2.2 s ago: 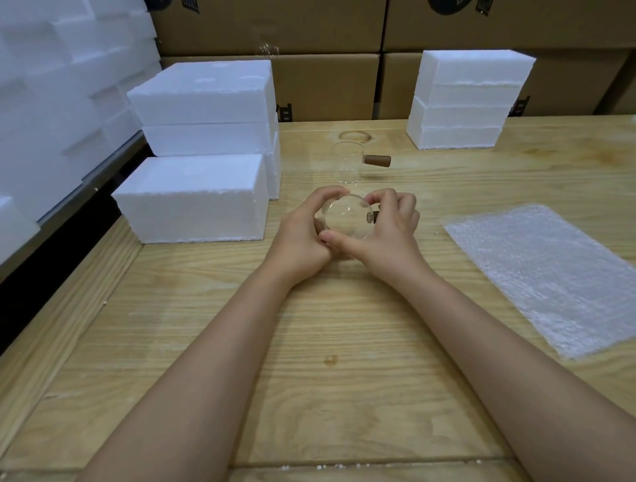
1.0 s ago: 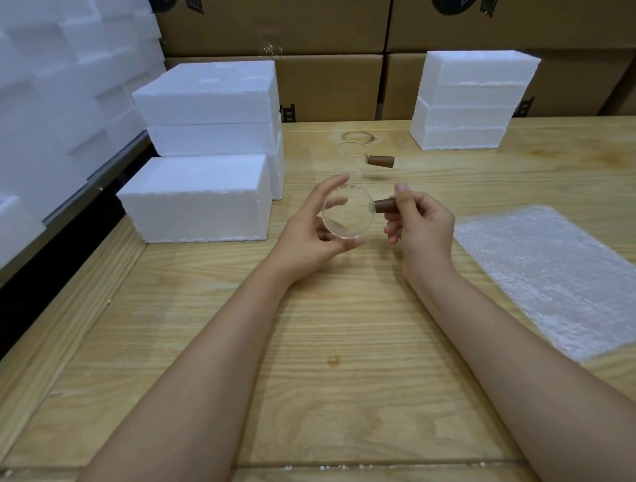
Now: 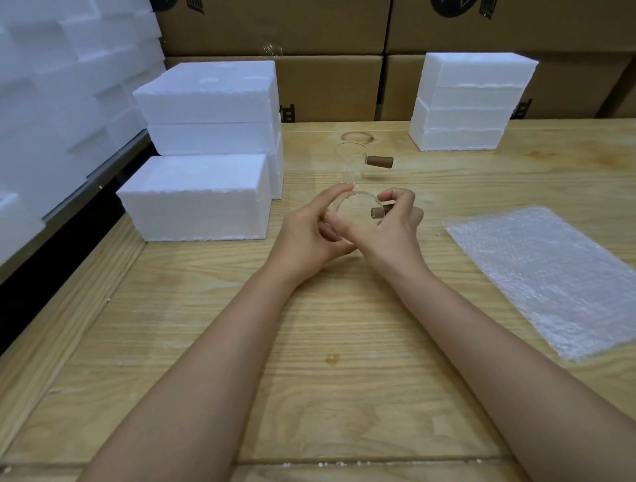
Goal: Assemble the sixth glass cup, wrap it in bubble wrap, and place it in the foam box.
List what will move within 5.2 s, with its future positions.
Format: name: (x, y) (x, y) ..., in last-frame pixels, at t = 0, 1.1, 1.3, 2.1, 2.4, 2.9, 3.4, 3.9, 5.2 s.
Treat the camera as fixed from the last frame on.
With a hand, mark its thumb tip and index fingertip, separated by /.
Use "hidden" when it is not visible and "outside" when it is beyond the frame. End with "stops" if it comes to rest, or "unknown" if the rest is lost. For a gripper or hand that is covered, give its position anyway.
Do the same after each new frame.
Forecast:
glass cup with wooden handle: (359, 215) (358, 218) (361, 217) (351, 219) (352, 217) (358, 199) (348, 198) (351, 192) (363, 183)
left hand: (356, 241)/(355, 183) (372, 246)/(360, 186) (365, 246)/(361, 188) (377, 245)/(355, 190) (375, 243)/(352, 189) (363, 205)/(317, 157) (325, 183)/(354, 199) (319, 178)/(349, 193) (337, 191)/(353, 185)
right hand: (324, 218)/(375, 197) (370, 185)/(374, 210) (339, 199)/(374, 202) (378, 184)/(356, 193) (386, 186)/(378, 175) (407, 180)/(405, 187) (354, 192)/(394, 179) (339, 203)/(371, 200) (379, 185)/(376, 189)

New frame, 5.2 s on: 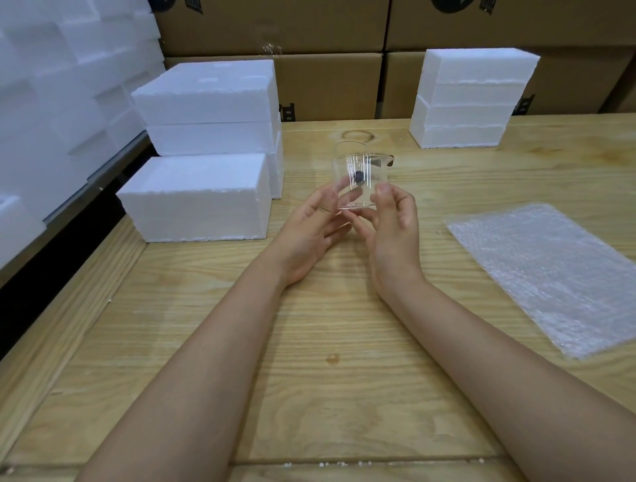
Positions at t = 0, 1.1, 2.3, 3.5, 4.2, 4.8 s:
glass cup with wooden handle: (363, 182) (360, 183) (358, 192) (364, 192) (357, 202) (346, 208)
left hand: (337, 190)/(353, 184) (347, 199)/(357, 191) (354, 204)/(356, 201) (348, 201)/(353, 194) (356, 205)/(355, 187) (347, 195)/(355, 210)
right hand: (379, 183)/(376, 187) (374, 183)/(361, 190) (376, 186)/(360, 189) (381, 184)/(363, 186) (367, 192)/(347, 192) (386, 180)/(383, 199)

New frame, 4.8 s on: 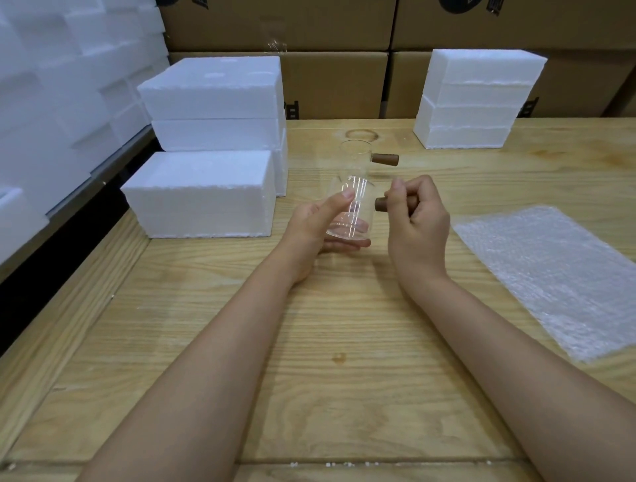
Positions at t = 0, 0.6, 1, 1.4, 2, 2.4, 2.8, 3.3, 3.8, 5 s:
glass cup with wooden handle: (353, 207) (362, 211) (354, 210) (351, 205) (348, 200) (358, 202) (347, 196) (341, 193) (351, 198) (355, 201)
left hand: (355, 193)/(361, 209) (376, 226)/(363, 186) (350, 194)/(367, 206) (341, 187)/(355, 199) (336, 180)/(350, 196) (364, 221)/(346, 177) (361, 231)/(332, 178) (361, 224)/(325, 173) (366, 226)/(335, 172) (366, 222)/(338, 172)
right hand: (394, 179)/(391, 198) (415, 177)/(402, 199) (370, 188)/(390, 198) (378, 183)/(367, 193) (376, 185)/(364, 180) (391, 182)/(391, 192) (394, 190)/(386, 204) (374, 191)/(377, 190) (387, 190)/(373, 204) (393, 190)/(378, 200)

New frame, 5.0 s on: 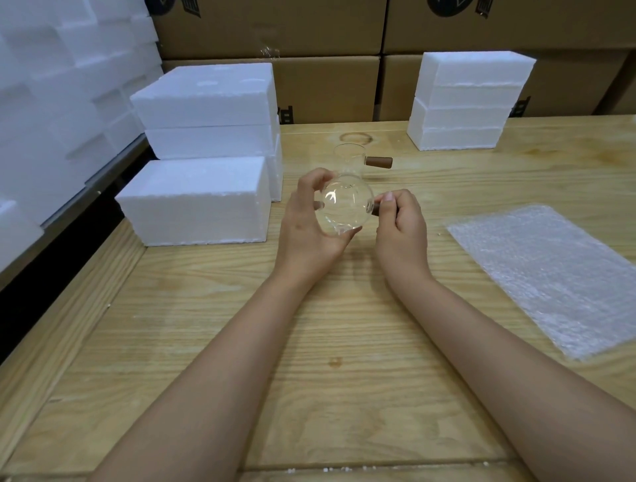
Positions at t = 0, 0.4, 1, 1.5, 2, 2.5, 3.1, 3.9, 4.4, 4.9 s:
glass cup with wooden handle: (349, 205) (351, 203) (344, 208) (351, 219) (358, 231) (372, 253) (366, 253) stops
bubble wrap pouch: (556, 276) (556, 276) (556, 276) (556, 276) (556, 276) (552, 253) (416, 198) (459, 196) (403, 194) (361, 183)
bubble wrap pouch: hidden hidden hidden hidden hidden (564, 269) (427, 205) (463, 260) stops
left hand: (360, 225)/(331, 177) (367, 228)/(334, 174) (365, 227)/(326, 180) (377, 241)/(335, 193) (382, 256)/(354, 205) (381, 235)/(373, 227) (346, 203)/(356, 217) (322, 187)/(335, 186) (354, 203)/(323, 192) (311, 184)/(310, 179)
right hand: (386, 193)/(371, 204) (386, 190)/(374, 207) (380, 194)/(373, 205) (386, 197)/(381, 206) (438, 186)/(446, 190) (468, 207)/(463, 213) (418, 227)/(423, 228) (487, 162)/(481, 165) (441, 147)/(422, 148) (429, 131)/(412, 130)

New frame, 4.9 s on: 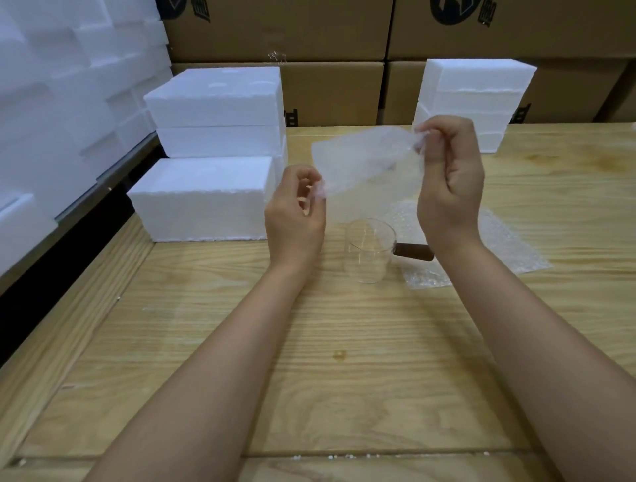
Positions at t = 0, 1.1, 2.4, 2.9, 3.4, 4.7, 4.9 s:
glass cup with wooden handle: (371, 250) (371, 250) (373, 249) (364, 204) (367, 220) (352, 216) (349, 213)
bubble wrap pouch: (370, 179) (376, 205) (371, 205) (381, 212) (388, 206) (387, 182) (381, 173)
left hand: (317, 183)/(317, 178) (323, 204)/(316, 185) (334, 227)/(335, 191) (350, 222)/(350, 175) (350, 187)/(378, 151) (353, 205)/(355, 201) (349, 196)/(354, 192)
right hand: (433, 133)/(417, 132) (428, 191)/(404, 174) (424, 234)/(419, 237) (403, 184)/(413, 184) (395, 189)/(395, 192) (453, 157)/(453, 135) (490, 83)/(464, 111)

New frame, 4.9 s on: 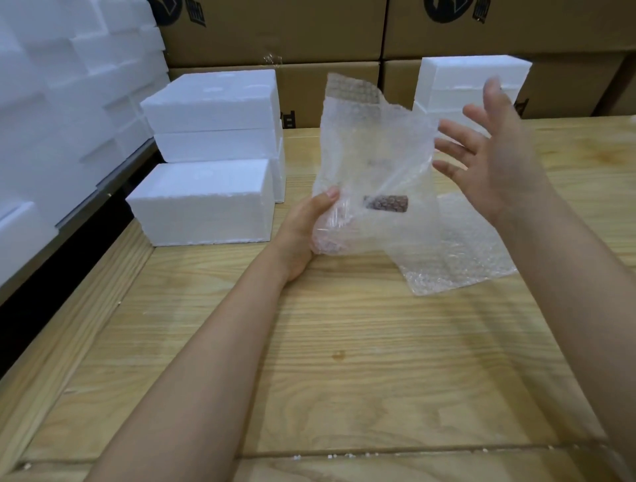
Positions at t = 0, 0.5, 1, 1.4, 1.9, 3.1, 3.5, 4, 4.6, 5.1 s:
glass cup with wooden handle: (346, 214) (341, 212) (348, 216) (354, 218) (360, 218) (368, 213) (352, 213) (360, 208) (341, 208) (342, 216)
bubble wrap pouch: (373, 174) (358, 165) (354, 174) (357, 182) (368, 195) (369, 208) (352, 209) (365, 207) (345, 207) (345, 214)
left hand: (344, 196)/(351, 192) (331, 183)/(340, 176) (332, 199)/(334, 189) (343, 184)/(340, 195) (340, 167)/(355, 163) (371, 233)/(369, 196) (355, 214)/(353, 201) (372, 233)/(351, 189) (340, 210)/(325, 184) (341, 225)/(343, 212)
right hand: (481, 81)/(458, 109) (380, 175)/(378, 186) (383, 170)/(379, 175) (366, 189)/(362, 187) (365, 213)/(357, 215) (381, 202)/(372, 182) (360, 220)/(350, 181) (371, 194)/(368, 194) (372, 201)/(369, 194) (390, 193)/(391, 190)

